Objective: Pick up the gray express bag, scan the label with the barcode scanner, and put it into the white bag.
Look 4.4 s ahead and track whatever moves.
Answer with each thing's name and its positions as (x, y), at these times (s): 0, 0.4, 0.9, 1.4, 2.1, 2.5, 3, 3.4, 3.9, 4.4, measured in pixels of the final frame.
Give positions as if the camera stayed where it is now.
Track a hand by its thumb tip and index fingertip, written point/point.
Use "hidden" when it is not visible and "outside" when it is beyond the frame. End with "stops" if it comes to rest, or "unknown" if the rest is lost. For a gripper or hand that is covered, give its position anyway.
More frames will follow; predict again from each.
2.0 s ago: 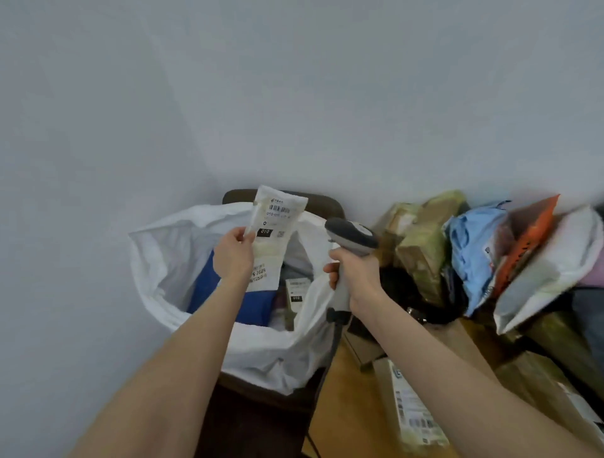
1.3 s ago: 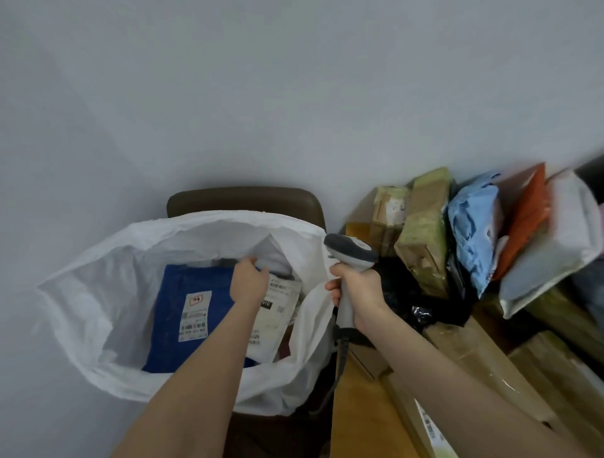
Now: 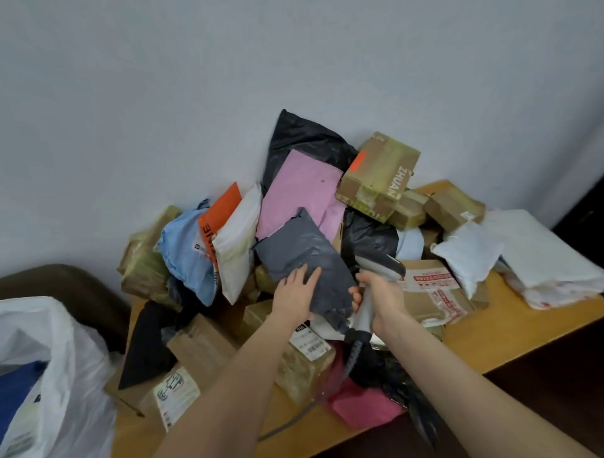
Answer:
gray barcode scanner: (375, 281) (385, 243) (357, 226) (346, 245) (322, 292) (326, 294) (332, 296) (335, 293) (333, 299) (216, 318)
gray express bag: (307, 264) (297, 215) (269, 230) (256, 228) (244, 251) (246, 252) (250, 255) (251, 256) (250, 260) (154, 316)
left hand: (309, 305)/(316, 264) (283, 219)/(283, 214) (255, 198)/(254, 191) (243, 244)/(232, 233) (234, 259)/(227, 255) (234, 259)/(226, 255) (239, 262)/(231, 259) (239, 263)/(231, 258) (237, 265)/(233, 263) (138, 323)/(132, 320)
right hand: (356, 279)/(355, 283) (362, 241)/(365, 246) (327, 236)/(338, 237) (320, 250)/(323, 251) (301, 311)/(307, 320) (303, 313)/(309, 323) (306, 308)/(308, 309) (312, 312)/(318, 321) (309, 318)/(318, 328) (184, 331)/(189, 337)

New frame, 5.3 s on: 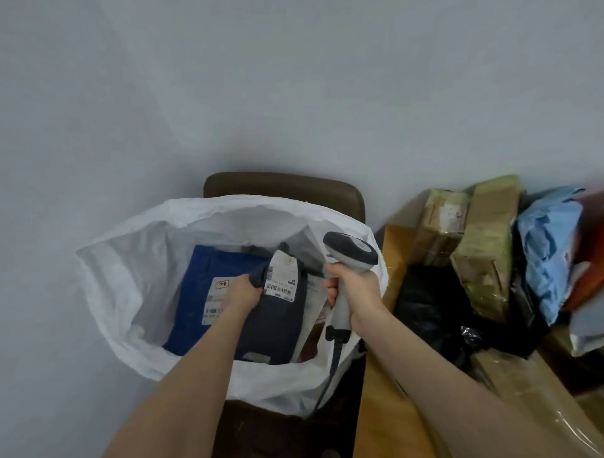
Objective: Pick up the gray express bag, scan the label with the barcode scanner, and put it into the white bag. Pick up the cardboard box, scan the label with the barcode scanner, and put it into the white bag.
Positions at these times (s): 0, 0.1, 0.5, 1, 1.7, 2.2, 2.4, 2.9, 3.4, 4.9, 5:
gray barcode scanner: (347, 267) (350, 266) (388, 281) outside outside outside outside outside hidden outside outside
narrow cardboard box with white label: outside outside outside outside outside outside outside outside outside (444, 325) (386, 313)
left hand: (261, 286)/(255, 282) (270, 284)/(246, 267) (302, 259)/(297, 242) (513, 375)/(490, 332) outside outside outside outside outside outside/(513, 435) (478, 438)/(422, 403)
right hand: (327, 268)/(327, 274) (330, 267)/(329, 272) (365, 278)/(363, 284) outside outside outside outside outside outside outside outside

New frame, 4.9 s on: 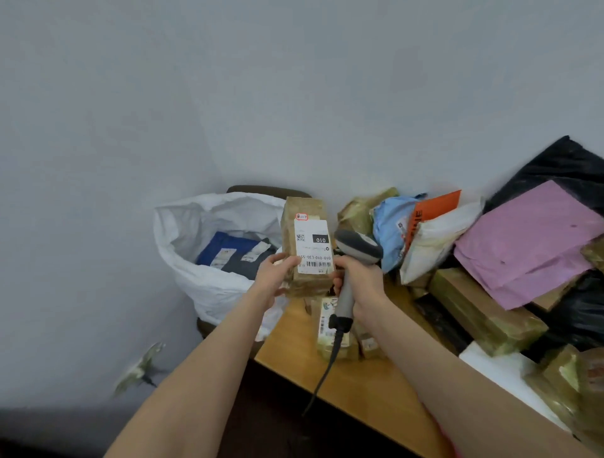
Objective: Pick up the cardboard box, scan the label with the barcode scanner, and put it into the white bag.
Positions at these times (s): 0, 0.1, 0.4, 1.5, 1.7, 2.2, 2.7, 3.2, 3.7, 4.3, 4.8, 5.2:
gray barcode scanner: (355, 264) (319, 251) (254, 223) (259, 222) (259, 221) (317, 256) (497, 311) outside outside outside outside outside
narrow cardboard box with white label: (309, 246) (284, 242) (231, 238) (234, 242) (232, 237) stops
ZHUAN cardboard box with yellow tape: (595, 253) (595, 253) (595, 253) (595, 253) (595, 253) (595, 253) (595, 253) (595, 253) outside (576, 263) (560, 258) (510, 236)
left hand: (300, 257)/(290, 254) (273, 249)/(265, 249) (218, 229)/(213, 236) (235, 232)/(232, 233) (245, 220)/(244, 217) (310, 229)/(312, 220) (434, 263)/(428, 244) (597, 224)/(572, 208) outside (564, 237)/(539, 233) (533, 223)/(549, 216) (472, 213)/(489, 210)
right hand: (332, 261)/(330, 264) (300, 249)/(298, 253) (241, 223)/(240, 225) (249, 222)/(249, 225) (250, 221)/(248, 223) (306, 246)/(305, 254) (473, 290)/(469, 301) outside outside outside outside (579, 261)/(558, 268)

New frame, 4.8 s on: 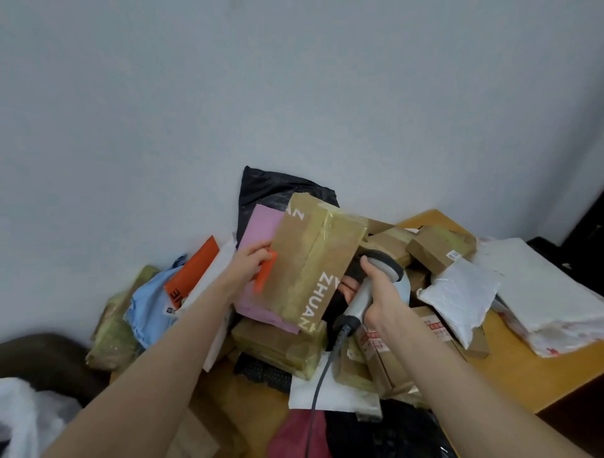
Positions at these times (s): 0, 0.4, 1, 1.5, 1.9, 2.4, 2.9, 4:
gray barcode scanner: (376, 278) (337, 307) (278, 355) (244, 378) (192, 415) (185, 414) outside outside
ZHUAN cardboard box with yellow tape: (308, 262) (259, 280) (200, 352) (167, 381) (166, 419) (160, 421) (163, 425) outside
left hand: (269, 255)/(277, 241) (203, 293)/(219, 278) (133, 414)/(163, 361) (117, 400)/(125, 378) (133, 408)/(131, 374) outside outside outside
right hand: (355, 257)/(348, 265) (301, 296)/(297, 301) (237, 381)/(244, 364) (214, 393)/(222, 383) (155, 447)/(171, 424) (153, 441)/(167, 422) outside outside

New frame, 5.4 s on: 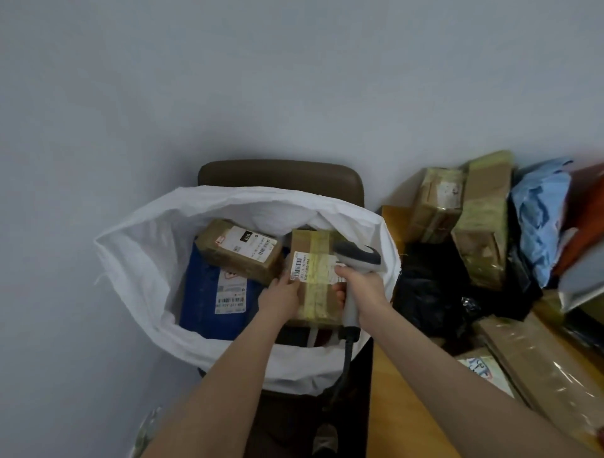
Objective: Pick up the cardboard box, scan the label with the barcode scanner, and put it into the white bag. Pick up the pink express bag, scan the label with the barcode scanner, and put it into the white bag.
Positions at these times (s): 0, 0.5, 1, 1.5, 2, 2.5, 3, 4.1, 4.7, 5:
gray barcode scanner: (354, 271) (442, 293) outside outside outside outside outside outside outside outside
left hand: (295, 302)/(299, 277) (347, 271)/(340, 250) (546, 346)/(520, 304) outside outside outside outside outside outside outside
right hand: (334, 268)/(335, 275) (418, 281)/(412, 291) outside outside outside outside outside outside outside outside

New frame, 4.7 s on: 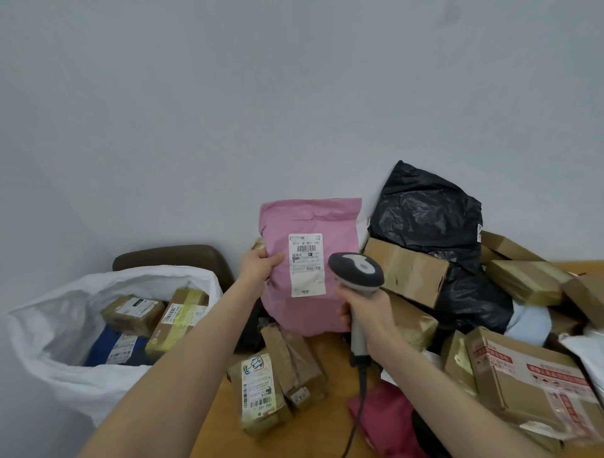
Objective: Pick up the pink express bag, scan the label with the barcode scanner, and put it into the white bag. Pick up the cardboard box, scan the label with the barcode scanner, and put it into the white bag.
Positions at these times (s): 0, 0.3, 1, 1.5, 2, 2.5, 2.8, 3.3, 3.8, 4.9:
gray barcode scanner: (357, 288) (346, 298) (342, 297) (296, 281) (181, 292) (128, 296) (140, 303) (157, 308) (241, 342) (363, 355)
light pink express bag: (310, 265) (309, 267) (305, 266) (260, 254) (100, 264) (97, 319) (122, 334) (117, 341) stops
left hand: (284, 256)/(278, 257) (286, 263)/(281, 265) (281, 263)/(278, 263) (235, 248)/(231, 255) (64, 272)/(60, 271) (61, 315)/(66, 318) (102, 337)/(93, 309) (133, 324)/(133, 316) (209, 319)/(210, 306) (307, 348)/(271, 328)
right hand: (335, 291)/(338, 299) (324, 303)/(328, 312) (319, 302)/(324, 309) (274, 276)/(276, 282) (156, 293)/(160, 299) (114, 299)/(113, 303) (127, 307)/(126, 311) (142, 308)/(144, 313) (221, 334)/(222, 345) (340, 348)/(354, 355)

